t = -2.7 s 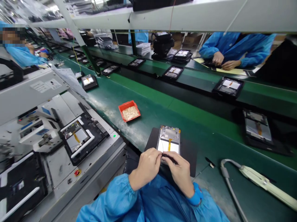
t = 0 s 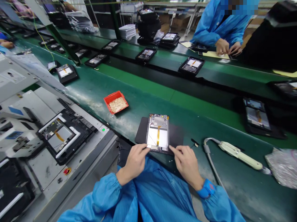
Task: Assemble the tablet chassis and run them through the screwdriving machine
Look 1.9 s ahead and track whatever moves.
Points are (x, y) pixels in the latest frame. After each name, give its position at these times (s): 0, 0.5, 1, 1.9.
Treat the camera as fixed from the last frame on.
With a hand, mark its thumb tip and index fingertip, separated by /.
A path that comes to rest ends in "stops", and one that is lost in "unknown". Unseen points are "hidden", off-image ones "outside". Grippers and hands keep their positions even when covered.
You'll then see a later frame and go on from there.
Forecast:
open tablet chassis with orange ribbon: (158, 132) (161, 131) (67, 145) outside
open tablet chassis with orange ribbon: (58, 135) (58, 135) (58, 135) (41, 109)
small black antenna with thin wire: (160, 149) (161, 148) (113, 155) (48, 168)
left hand: (144, 152)/(150, 147) (153, 141)/(153, 140) (95, 152)/(102, 147) (19, 180)/(29, 176)
right hand: (174, 152)/(168, 145) (171, 150)/(169, 143) (137, 137)/(140, 139) (41, 114)/(43, 112)

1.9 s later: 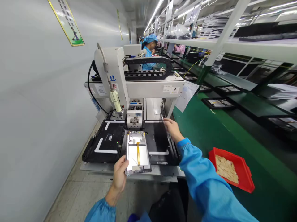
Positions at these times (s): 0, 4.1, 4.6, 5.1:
open tablet chassis with orange ribbon: (163, 118) hidden hidden outside

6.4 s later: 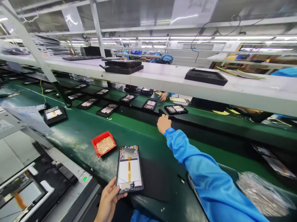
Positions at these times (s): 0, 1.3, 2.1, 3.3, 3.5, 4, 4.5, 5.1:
open tablet chassis with orange ribbon: (129, 168) (154, 175) (145, 170) stops
tablet chassis on black foam pad: (161, 113) (168, 133) stops
left hand: (120, 184)/(121, 175) (153, 176)/(150, 167) (138, 186)/(141, 182) (132, 159)/(134, 161) (135, 157)/(136, 160) stops
right hand: (159, 121)/(160, 119) (176, 197)/(172, 196) outside (141, 159)/(141, 161) (142, 159)/(141, 161) (142, 158)/(142, 160) stops

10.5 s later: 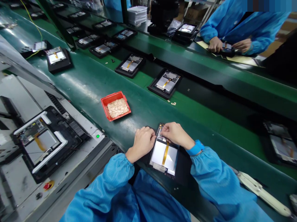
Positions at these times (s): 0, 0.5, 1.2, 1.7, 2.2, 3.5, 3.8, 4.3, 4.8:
small black antenna with thin wire: hidden hidden hidden hidden hidden (186, 156) (182, 163) (157, 160) (163, 159)
left hand: (154, 136)/(154, 138) (154, 136)/(154, 138) (154, 136)/(154, 137) (155, 136)/(154, 138) (155, 136)/(155, 138) (128, 159)/(131, 158) (126, 157)/(130, 155) (153, 160)/(156, 162) (157, 163)/(160, 163)
right hand: (162, 133)/(164, 135) (163, 133)/(164, 134) (163, 133)/(164, 134) (162, 133)/(164, 134) (163, 133)/(164, 135) (177, 156)/(178, 156) (172, 162)/(172, 163) (157, 165)/(154, 162) (161, 166)/(163, 163)

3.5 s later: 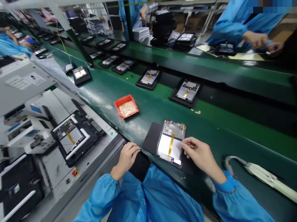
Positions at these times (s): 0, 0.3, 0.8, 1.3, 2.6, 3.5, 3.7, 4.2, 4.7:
small black antenna with thin wire: (189, 144) (185, 149) (163, 146) (168, 145) (161, 147) (178, 164) (173, 161) (171, 160) (171, 159)
left hand: (139, 149)/(141, 149) (137, 148)/(140, 147) (159, 146)/(162, 147) (163, 148)/(166, 149) (156, 147)/(161, 149) (126, 113)/(128, 111) (127, 115)/(127, 113) (157, 164)/(165, 160) (161, 168)/(168, 162)
right hand: (181, 144)/(182, 145) (177, 149)/(177, 151) (162, 149)/(161, 148) (166, 149)/(168, 149) (163, 149)/(161, 150) (183, 171)/(176, 167) (176, 168)/(170, 164) stops

